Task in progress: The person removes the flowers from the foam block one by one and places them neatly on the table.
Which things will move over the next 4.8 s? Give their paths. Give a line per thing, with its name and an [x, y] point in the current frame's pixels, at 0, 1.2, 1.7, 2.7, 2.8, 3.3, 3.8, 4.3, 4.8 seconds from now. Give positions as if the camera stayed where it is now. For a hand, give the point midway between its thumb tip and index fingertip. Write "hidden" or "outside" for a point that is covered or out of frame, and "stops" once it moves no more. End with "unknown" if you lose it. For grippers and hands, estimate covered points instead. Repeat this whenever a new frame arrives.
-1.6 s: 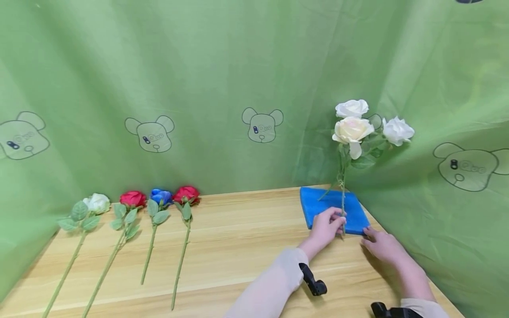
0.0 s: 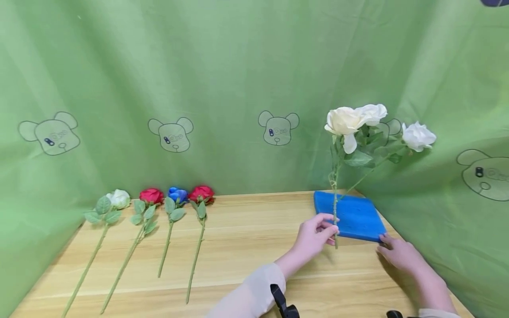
cream artificial rose: [338, 168] [281, 177] [268, 188] [235, 208] [232, 210] [225, 223] stops
left hand: [350, 223] [295, 231] [280, 241] [253, 251] [251, 251] [246, 253] [243, 254] [235, 255] [229, 244]

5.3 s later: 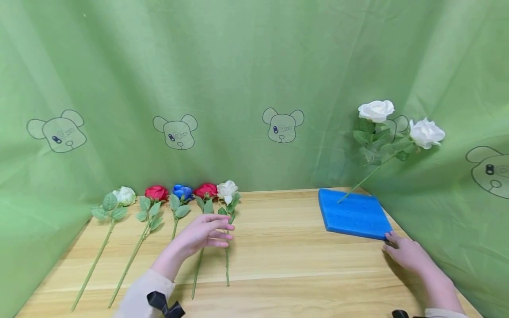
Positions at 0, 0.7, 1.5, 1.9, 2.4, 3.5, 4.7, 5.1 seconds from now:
white artificial rose: [388, 161] [388, 161] [388, 161] [388, 161] [388, 161] [388, 161] [385, 164] [373, 156]
left hand: [243, 219] [271, 196] [303, 184] [318, 184] [336, 187] [358, 195] stops

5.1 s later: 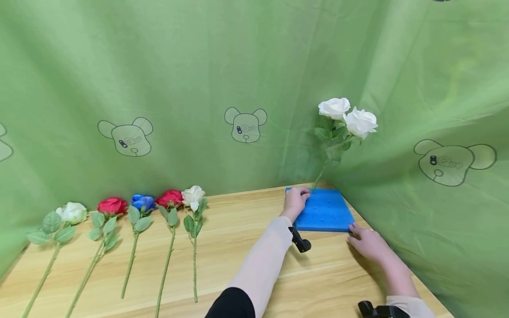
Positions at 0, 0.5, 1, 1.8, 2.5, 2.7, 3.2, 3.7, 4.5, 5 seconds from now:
white artificial rose: [335, 152] [337, 149] [340, 151] [331, 148] [315, 152] [307, 155] [294, 163] [277, 173] [248, 198] [226, 212]
left hand: [321, 192] [323, 190] [326, 194] [327, 203] [318, 214] [315, 216] [308, 223] [294, 232] [274, 252] [258, 258]

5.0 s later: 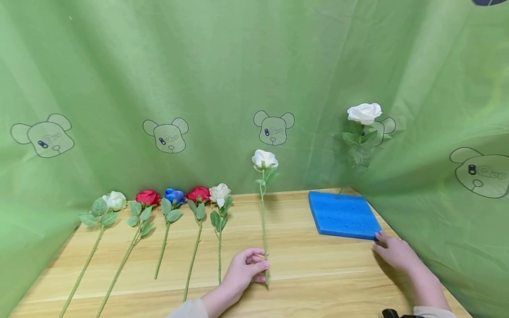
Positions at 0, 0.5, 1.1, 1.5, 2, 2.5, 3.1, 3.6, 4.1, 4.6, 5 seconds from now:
white artificial rose: [262, 201] [250, 213] [246, 226] [245, 226] [251, 222] stops
left hand: [281, 257] [270, 261] [269, 265] [268, 263] [263, 262] [261, 252] [279, 225] [302, 203] [322, 193] [335, 191] [336, 189]

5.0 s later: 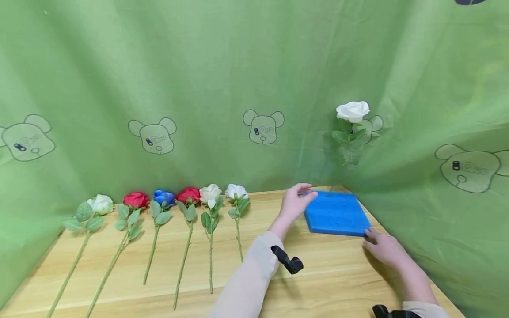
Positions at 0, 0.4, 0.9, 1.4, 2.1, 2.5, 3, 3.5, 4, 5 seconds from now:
white artificial rose: [344, 146] [344, 146] [344, 146] [344, 146] [347, 158] [316, 166] [312, 156] [311, 157] [308, 161] [297, 179]
left hand: [326, 188] [331, 186] [341, 187] [346, 188] [344, 190] [340, 189] [339, 189] [337, 195] [339, 203] [329, 234]

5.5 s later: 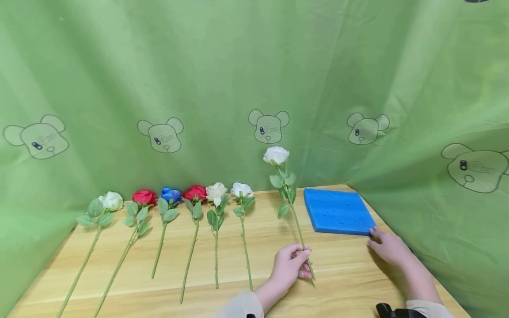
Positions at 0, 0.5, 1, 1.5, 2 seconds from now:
white artificial rose: [289, 201] [276, 213] [279, 226] stops
left hand: [323, 249] [308, 255] [305, 257] [297, 253] unknown

